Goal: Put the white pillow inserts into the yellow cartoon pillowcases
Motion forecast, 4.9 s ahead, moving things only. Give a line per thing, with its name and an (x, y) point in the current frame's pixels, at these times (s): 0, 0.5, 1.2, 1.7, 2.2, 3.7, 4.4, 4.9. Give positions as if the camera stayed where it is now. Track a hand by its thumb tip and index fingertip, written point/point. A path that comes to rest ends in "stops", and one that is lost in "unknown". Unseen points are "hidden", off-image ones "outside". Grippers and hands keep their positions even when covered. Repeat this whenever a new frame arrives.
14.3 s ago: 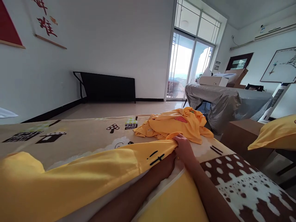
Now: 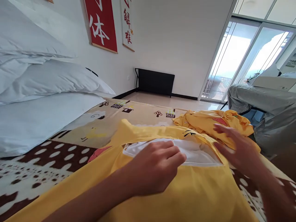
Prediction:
yellow cartoon pillowcase: (157, 197) (170, 181) (174, 170) (175, 171) (173, 182) (176, 181) (177, 182) (178, 183)
white pillow insert: (187, 154) (187, 154) (164, 144) (164, 149) (162, 152) (161, 155) (162, 155) (164, 154)
left hand: (182, 167)/(186, 168) (208, 166)/(205, 161) (213, 166)/(210, 166) (210, 152)/(210, 148) (213, 157)/(214, 155) (216, 157)/(219, 153) (215, 156)/(216, 157) (215, 155)/(216, 154)
right hand: (209, 143)/(208, 129) (213, 145)/(207, 142) (216, 141)/(213, 140) (216, 139)/(213, 137) (224, 146)/(216, 138) (218, 146)/(212, 137) (219, 145)/(214, 140) (219, 143)/(215, 139)

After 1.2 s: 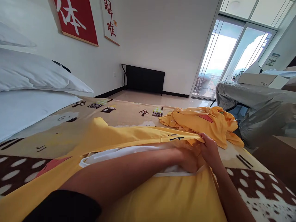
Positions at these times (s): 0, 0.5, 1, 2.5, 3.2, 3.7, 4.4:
yellow cartoon pillowcase: (143, 185) (144, 186) (141, 200) (146, 198) (148, 198) (148, 201) (149, 201)
white pillow insert: (127, 154) (130, 159) (126, 164) (126, 167) stops
left hand: (196, 170)/(193, 170) (194, 153)/(194, 148) (196, 159)/(197, 156) (199, 158)/(203, 154) (198, 158)/(200, 158) stops
right hand: (199, 141)/(196, 140) (199, 140)/(196, 138) (207, 147)/(200, 137) (202, 146)/(196, 137) (202, 145)/(198, 140) (202, 143)/(198, 139) (201, 146)/(197, 143)

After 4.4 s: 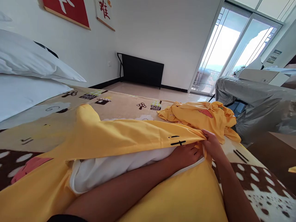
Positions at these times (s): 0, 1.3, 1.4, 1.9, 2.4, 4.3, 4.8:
yellow cartoon pillowcase: (148, 197) (147, 197) (147, 197) (147, 197) (149, 198) (147, 198) (133, 146)
left hand: (198, 152)/(198, 153) (197, 142)/(197, 136) (197, 142)/(197, 136) (194, 140)/(195, 136) (193, 142)/(196, 135) unknown
right hand: (201, 141)/(197, 138) (197, 139)/(193, 137) (197, 139)/(193, 137) (196, 139)/(192, 137) (197, 140)/(193, 138) (192, 144)/(191, 144) (206, 133)/(197, 138)

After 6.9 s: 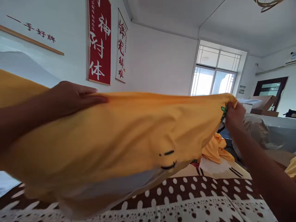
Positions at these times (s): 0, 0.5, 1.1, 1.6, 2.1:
yellow cartoon pillowcase: (125, 139) (116, 145) (121, 149) (112, 151) (109, 149)
white pillow insert: (111, 188) (113, 199) (112, 193) (133, 195) (127, 202)
right hand: (222, 104)/(221, 109) (212, 108)/(212, 112) (197, 110)/(196, 114) (197, 112)/(195, 116) (189, 123)/(190, 127)

